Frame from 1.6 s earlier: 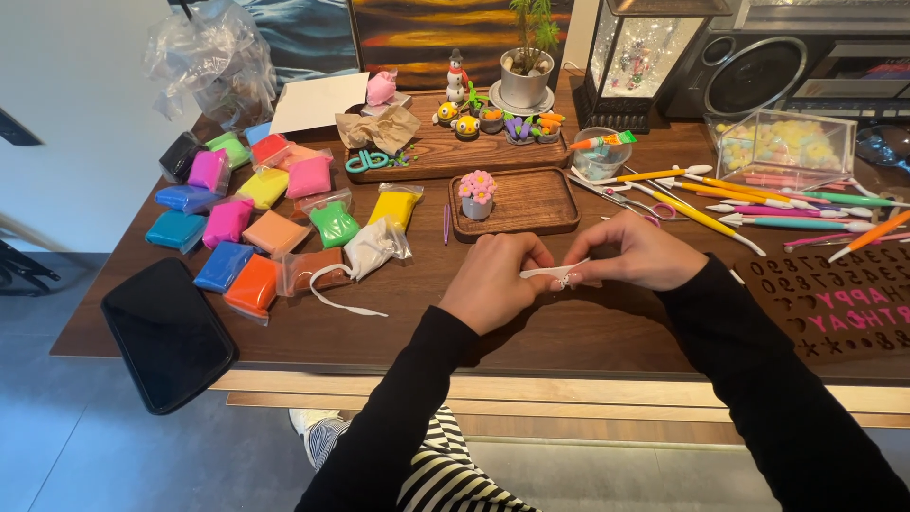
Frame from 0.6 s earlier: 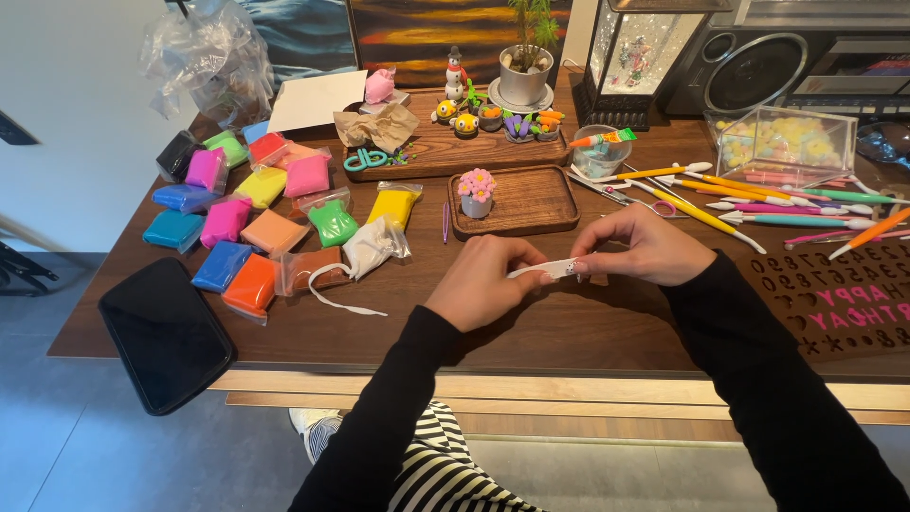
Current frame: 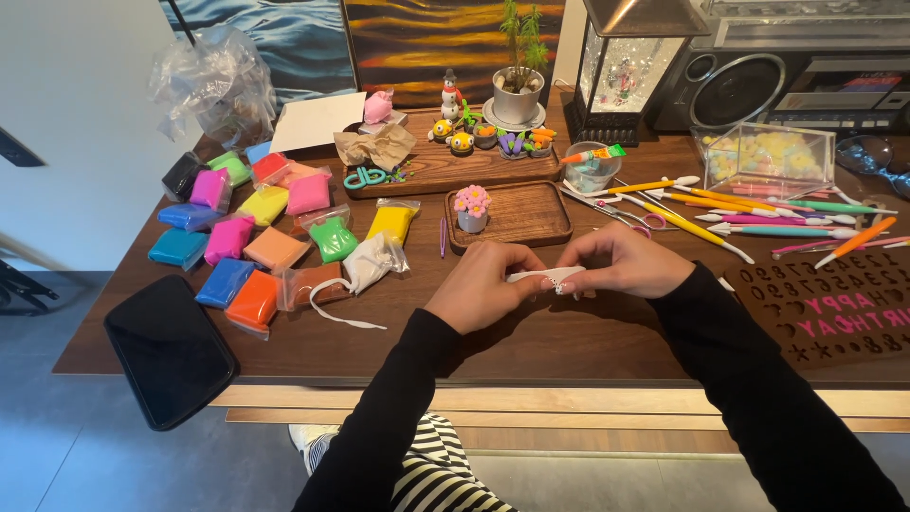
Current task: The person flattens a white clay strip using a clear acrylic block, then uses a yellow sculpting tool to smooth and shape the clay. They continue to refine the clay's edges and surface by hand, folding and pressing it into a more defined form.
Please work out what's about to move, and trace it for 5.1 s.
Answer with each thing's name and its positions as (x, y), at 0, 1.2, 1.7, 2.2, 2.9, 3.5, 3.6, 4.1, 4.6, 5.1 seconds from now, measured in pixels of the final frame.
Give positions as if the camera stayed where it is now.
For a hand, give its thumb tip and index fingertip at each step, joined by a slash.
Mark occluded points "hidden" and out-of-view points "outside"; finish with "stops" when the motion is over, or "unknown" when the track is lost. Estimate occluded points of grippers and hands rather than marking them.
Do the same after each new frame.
wide flat white clay strip: (557, 274) (548, 277) (550, 280) (552, 281) (550, 282) (548, 281) (547, 281) (547, 281) (541, 284) (545, 319)
left hand: (545, 281)/(545, 282) (526, 285)/(524, 290) (527, 287)/(526, 287) (528, 289)/(528, 292) (514, 287)/(516, 286) (498, 277)/(503, 278) (497, 278)/(502, 279) (518, 282)/(518, 269) (490, 264)/(492, 254) (476, 295)/(481, 284)
right hand: (560, 296)/(552, 282) (561, 286)/(562, 290) (552, 291)/(548, 290) (544, 291)/(543, 297) (535, 289)/(535, 291) (536, 289)/(533, 290) (534, 290)/(527, 289) (531, 291)/(526, 292) (552, 302)/(521, 260) (560, 331)/(538, 280)

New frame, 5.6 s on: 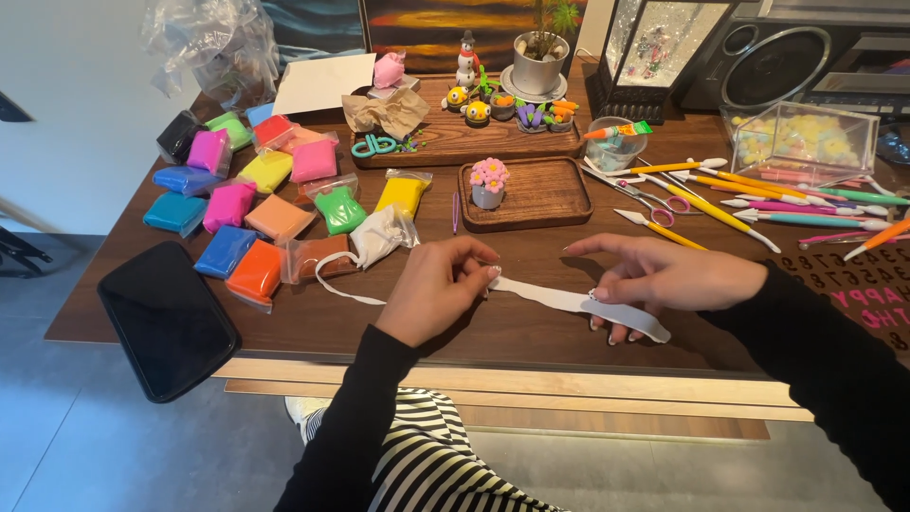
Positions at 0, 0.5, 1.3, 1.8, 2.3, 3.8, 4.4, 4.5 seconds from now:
left hand: (496, 269)/(496, 263) (497, 308)/(492, 287) (509, 323)/(499, 293) (504, 323)/(496, 292) (505, 309)/(499, 270) (507, 305)/(505, 296) stops
right hand: (598, 293)/(562, 260) (623, 292)/(619, 244) (536, 301)/(498, 255) (540, 294)/(498, 246) (582, 319)/(557, 276) (531, 304)/(515, 293) (524, 300)/(517, 294) (521, 300)/(514, 292)

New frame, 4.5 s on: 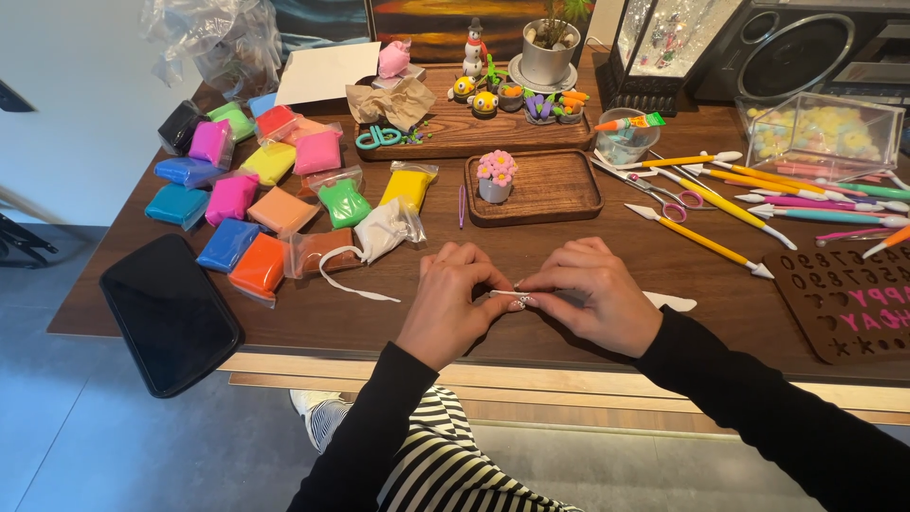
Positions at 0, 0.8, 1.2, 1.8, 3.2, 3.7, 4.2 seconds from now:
wide flat white clay strip: (583, 299) (580, 294) (578, 294) (576, 298) (579, 292) (572, 293) (562, 283)
left hand: (517, 305)/(507, 295) (514, 298)/(509, 288) (514, 296)/(512, 289) (528, 304)/(525, 293) (553, 303)/(550, 295) (555, 300)/(552, 292) (536, 290)/(532, 277)
right hand: (527, 297)/(521, 289) (534, 294)/(532, 291) (536, 297)/(533, 289) (549, 300)/(540, 290) (577, 299)/(563, 264) (582, 298)/(569, 285) (574, 295)/(566, 288)

